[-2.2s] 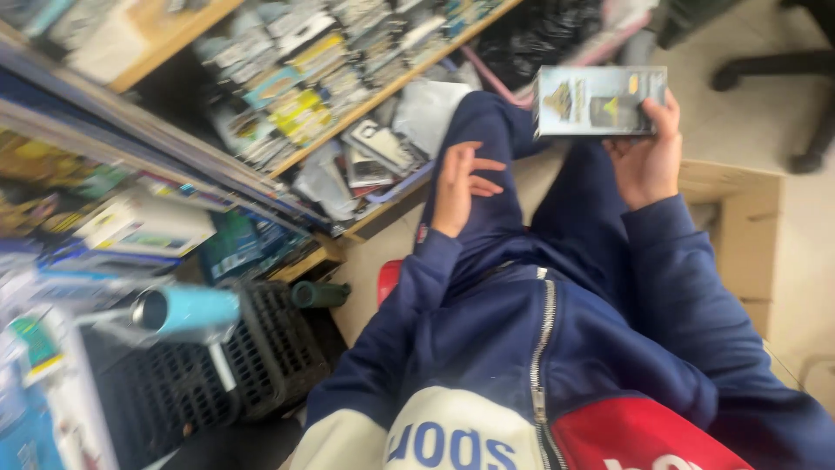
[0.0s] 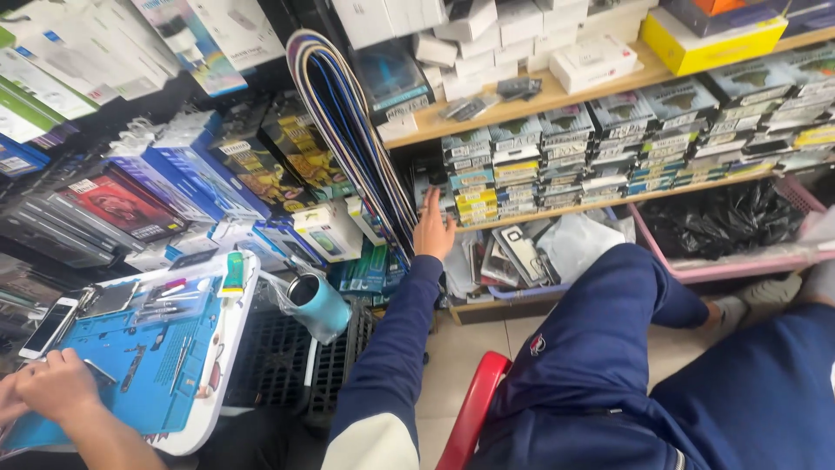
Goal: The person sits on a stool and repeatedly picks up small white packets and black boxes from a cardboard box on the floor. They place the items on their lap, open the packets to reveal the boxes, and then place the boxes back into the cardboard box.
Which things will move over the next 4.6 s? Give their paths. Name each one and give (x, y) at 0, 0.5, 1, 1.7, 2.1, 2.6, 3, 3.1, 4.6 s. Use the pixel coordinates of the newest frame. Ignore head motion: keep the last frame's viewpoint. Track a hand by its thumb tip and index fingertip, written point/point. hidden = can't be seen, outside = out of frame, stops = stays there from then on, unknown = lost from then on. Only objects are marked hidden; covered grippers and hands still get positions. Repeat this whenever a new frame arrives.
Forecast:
dark screen protector box: (432, 187) (432, 183) (459, 237) (703, 350) (713, 353) (705, 354) (701, 351) (702, 350) outside
left hand: (447, 218)/(439, 192) (444, 224)/(446, 206) (448, 268)/(457, 242) (662, 364)/(691, 359) (665, 358)/(669, 348) (665, 362)/(667, 350) (658, 358)/(658, 345) (655, 358)/(652, 347) (633, 320)/(624, 310)

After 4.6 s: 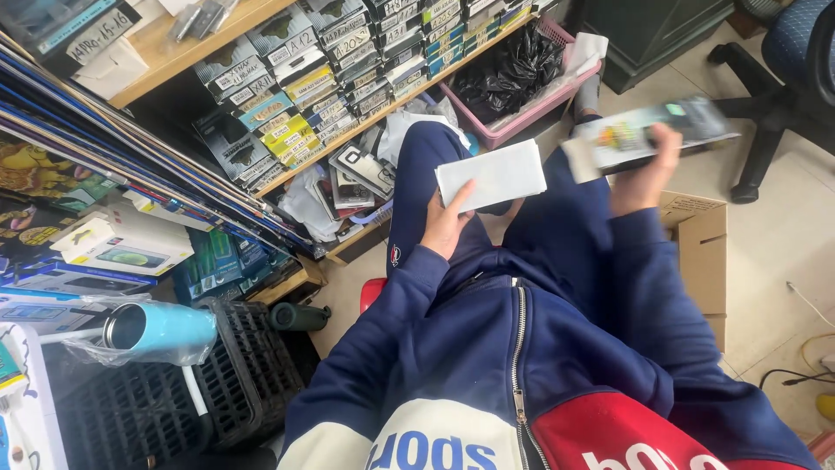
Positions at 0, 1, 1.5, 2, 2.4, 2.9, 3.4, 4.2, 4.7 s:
white paper packets: (492, 176) (461, 194) (500, 218) (489, 204) (488, 202) (495, 191) (494, 202) (499, 204) (505, 203)
left hand: (475, 182)/(467, 178) (458, 171)/(463, 178) (506, 210)/(504, 200) (509, 200)/(488, 186) (483, 185)/(475, 177) (486, 181)/(475, 177) (492, 186)/(479, 178) (508, 196)/(500, 199) (510, 197)/(501, 202)
right hand: (657, 128)/(654, 132) (606, 285)/(628, 290) (615, 131)/(616, 123) (502, 171)/(503, 171) (498, 177)/(509, 166) (518, 163)/(525, 147) (521, 154)/(520, 166) (514, 163)/(511, 172) (546, 143)/(541, 156)

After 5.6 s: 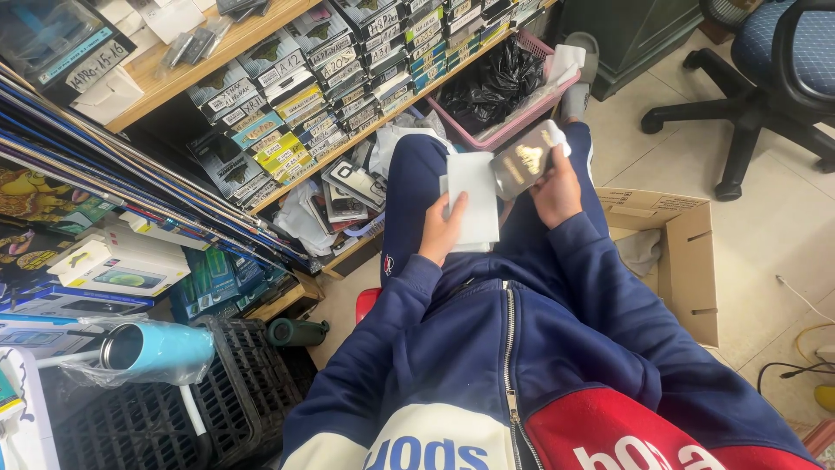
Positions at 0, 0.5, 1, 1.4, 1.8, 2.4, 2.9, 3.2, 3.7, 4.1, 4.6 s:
black screen protector with gold logo: (527, 159) (494, 173) (487, 168) (489, 171) (489, 172) (489, 168) (482, 169) (475, 163) (486, 172) (485, 168) (489, 176)
right hand: (557, 144)/(548, 148) (512, 157)/(528, 125) (480, 182)/(470, 166) (485, 183)/(480, 160) (484, 179)/(478, 156) (473, 202)/(457, 186) (487, 177)/(484, 154) (473, 208)/(457, 201) (501, 165)/(507, 142) (474, 204)/(461, 181) (501, 166)/(512, 138)

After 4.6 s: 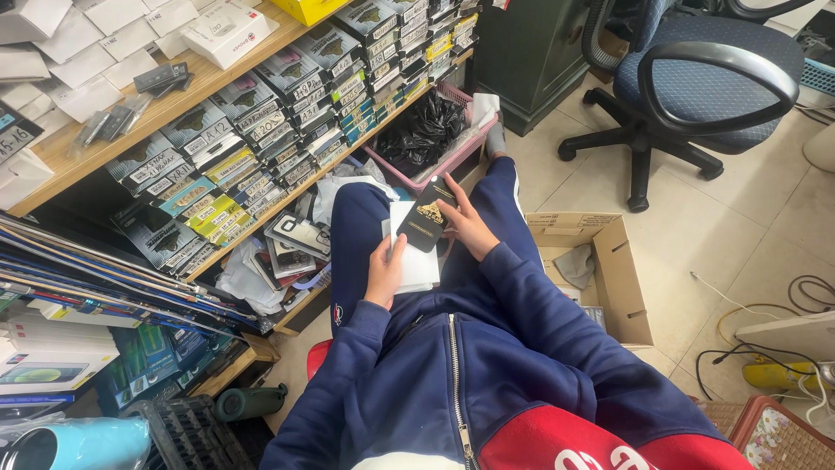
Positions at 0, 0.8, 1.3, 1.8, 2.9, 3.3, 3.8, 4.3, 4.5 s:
black screen protector with gold logo: (428, 214) (427, 218) (423, 209) (411, 205) (422, 208) (433, 217) (428, 210) (430, 215) (425, 209)
right hand: (437, 204)/(444, 178) (434, 209)/(439, 180) (427, 214)/(419, 198) (417, 236)/(403, 228) (413, 238)/(397, 231) (446, 197)/(444, 175) (416, 238)/(402, 229) (429, 214)/(422, 191) (414, 243)/(397, 228)

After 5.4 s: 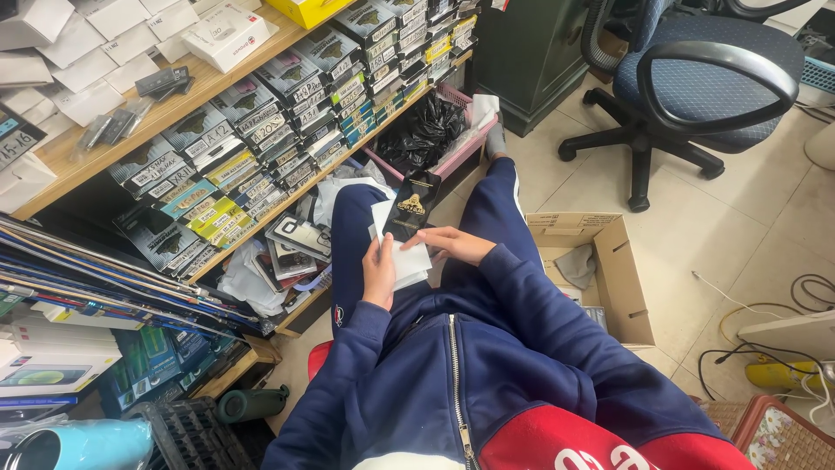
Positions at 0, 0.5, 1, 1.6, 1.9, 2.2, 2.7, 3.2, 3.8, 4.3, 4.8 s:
black screen protector with gold logo: (412, 205) (431, 217) (428, 214) (427, 211) (432, 217) (413, 208) (423, 211) (407, 205) (423, 209) (424, 209) (434, 221)
left hand: (396, 233)/(395, 226) (409, 236)/(409, 231) (405, 236)/(406, 230) (403, 237)/(403, 229) (408, 238)/(408, 230) (397, 233)/(397, 228) (405, 234)/(403, 228) (394, 230)/(393, 224) (403, 233)/(407, 230) (403, 234)/(405, 228) (413, 236)/(417, 233)
right hand: (416, 232)/(405, 243) (445, 199)/(443, 180) (429, 210)/(422, 195) (415, 239)/(400, 227) (443, 200)/(446, 176) (416, 239)/(405, 232) (438, 202)/(438, 185) (418, 240)/(404, 232) (436, 206)/(434, 186) (414, 242)/(400, 227) (447, 196)/(445, 177)

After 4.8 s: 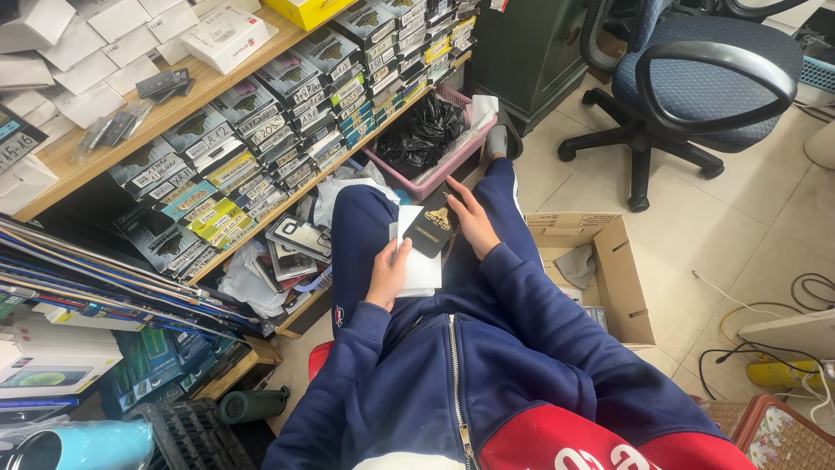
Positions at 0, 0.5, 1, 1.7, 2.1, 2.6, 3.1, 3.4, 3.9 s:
black screen protector with gold logo: (434, 222) (429, 211) (427, 213) (431, 214) (416, 204) (430, 214) (426, 210) (434, 219) (429, 213)
left hand: (414, 237)/(418, 233) (405, 235)/(408, 230) (406, 234)/(408, 229) (408, 234)/(409, 229) (399, 231)/(400, 225) (409, 235)/(409, 229) (405, 235)/(407, 229) (411, 237)/(414, 233) (407, 235)/(408, 228)
right hand: (448, 197)/(446, 178) (418, 237)/(402, 226) (426, 221)/(421, 197) (439, 204)/(449, 176) (416, 245)/(404, 241) (445, 200)/(443, 184) (417, 245)/(401, 230) (433, 210)/(428, 191) (418, 242)/(403, 229)

